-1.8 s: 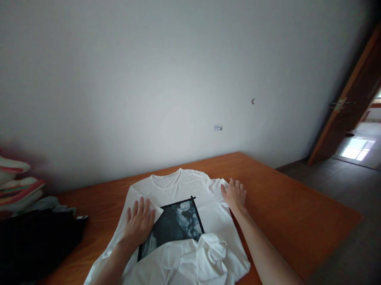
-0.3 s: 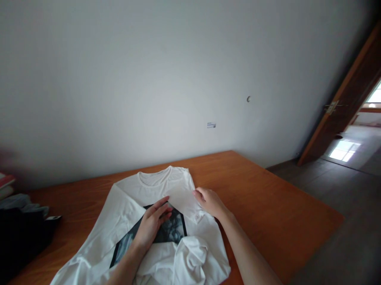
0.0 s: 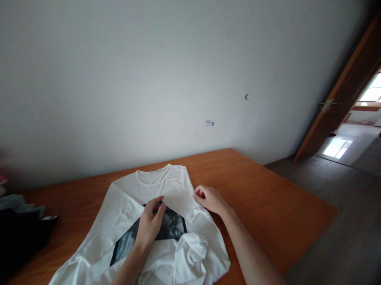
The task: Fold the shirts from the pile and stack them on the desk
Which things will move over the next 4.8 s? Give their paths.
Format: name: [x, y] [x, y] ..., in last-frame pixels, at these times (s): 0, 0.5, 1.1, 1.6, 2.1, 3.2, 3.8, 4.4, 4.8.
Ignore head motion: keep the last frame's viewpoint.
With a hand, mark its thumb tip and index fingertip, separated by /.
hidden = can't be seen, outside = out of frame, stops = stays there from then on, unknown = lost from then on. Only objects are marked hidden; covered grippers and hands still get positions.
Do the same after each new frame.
white T-shirt with dark print: [152, 226] [150, 227] [149, 229] [149, 232] [149, 236] [141, 236] [138, 239] [139, 240] [137, 242]
left hand: [165, 203]/[164, 197] [186, 231]/[194, 219] [185, 229]/[190, 215] [159, 205]/[154, 194] [128, 218]/[125, 210] [101, 264]/[106, 261] outside outside outside
right hand: [195, 196]/[195, 195] [196, 197]/[193, 193] [191, 192]/[187, 194] [176, 207]/[178, 192] [175, 208]/[178, 193] [163, 194]/[167, 184] [170, 199]/[174, 205] [179, 248]/[177, 232] [178, 215]/[183, 219]

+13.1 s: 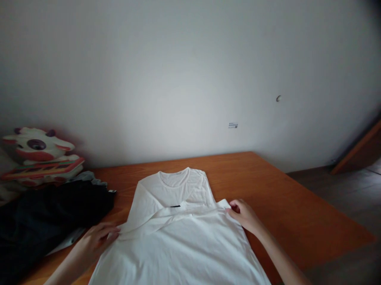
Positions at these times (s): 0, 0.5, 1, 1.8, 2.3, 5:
white T-shirt with dark print: [177, 230] [177, 231] [178, 233] [176, 232] [176, 232] [174, 213]
left hand: [118, 235]/[119, 230] [115, 227]/[122, 215] [120, 224]/[122, 220] [116, 215]/[114, 214] [107, 218]/[102, 215] [139, 186]/[135, 183]
right hand: [227, 207]/[229, 207] [229, 204]/[227, 193] [223, 206]/[222, 199] [230, 199]/[230, 198] [236, 199]/[235, 196] [210, 173]/[212, 172]

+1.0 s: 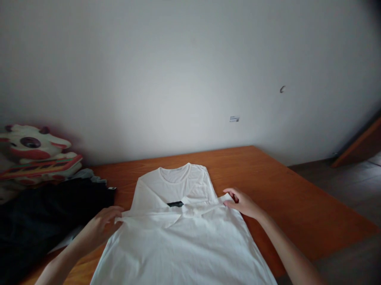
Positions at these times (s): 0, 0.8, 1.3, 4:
white T-shirt with dark print: [180, 228] [178, 228] [178, 227] [176, 209]
left hand: [121, 221]/[123, 217] [116, 212]/[115, 211] [107, 216]/[102, 213] [138, 183]/[135, 180]
right hand: [225, 201]/[224, 194] [232, 194]/[232, 193] [238, 194]/[237, 191] [211, 168]/[213, 167]

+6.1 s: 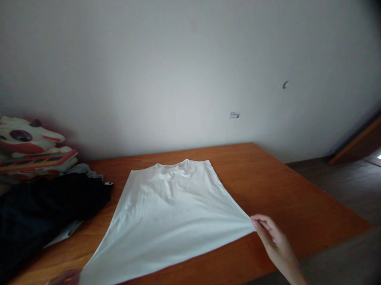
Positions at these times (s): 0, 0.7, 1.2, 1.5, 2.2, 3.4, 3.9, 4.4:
white T-shirt with dark print: [171, 212] [176, 222] stops
right hand: [254, 223]/[251, 220] [229, 201]/[226, 200] [209, 170]/[207, 167] [211, 168]/[210, 170] [178, 191]/[180, 181] [192, 186]/[196, 178] [190, 189]/[199, 176] [199, 185]/[206, 172]

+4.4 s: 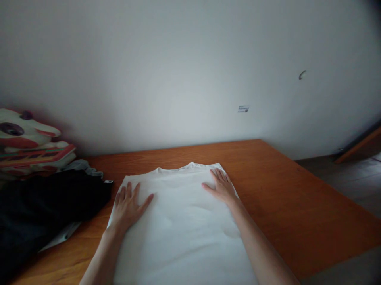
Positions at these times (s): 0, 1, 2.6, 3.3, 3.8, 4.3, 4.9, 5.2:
white T-shirt with dark print: [179, 222] [179, 222] [178, 222] [177, 217] [179, 216] [189, 215] [241, 196] [250, 196]
left hand: [149, 198]/[136, 184] [186, 218]/[184, 195] [181, 213]/[177, 192] [150, 245]/[149, 223] unknown
right hand: [204, 184]/[211, 171] [207, 249]/[195, 193] [197, 209]/[190, 202] [191, 228]/[189, 201] [178, 248]/[156, 226] [179, 231]/[168, 204] [217, 184]/[219, 170] unknown

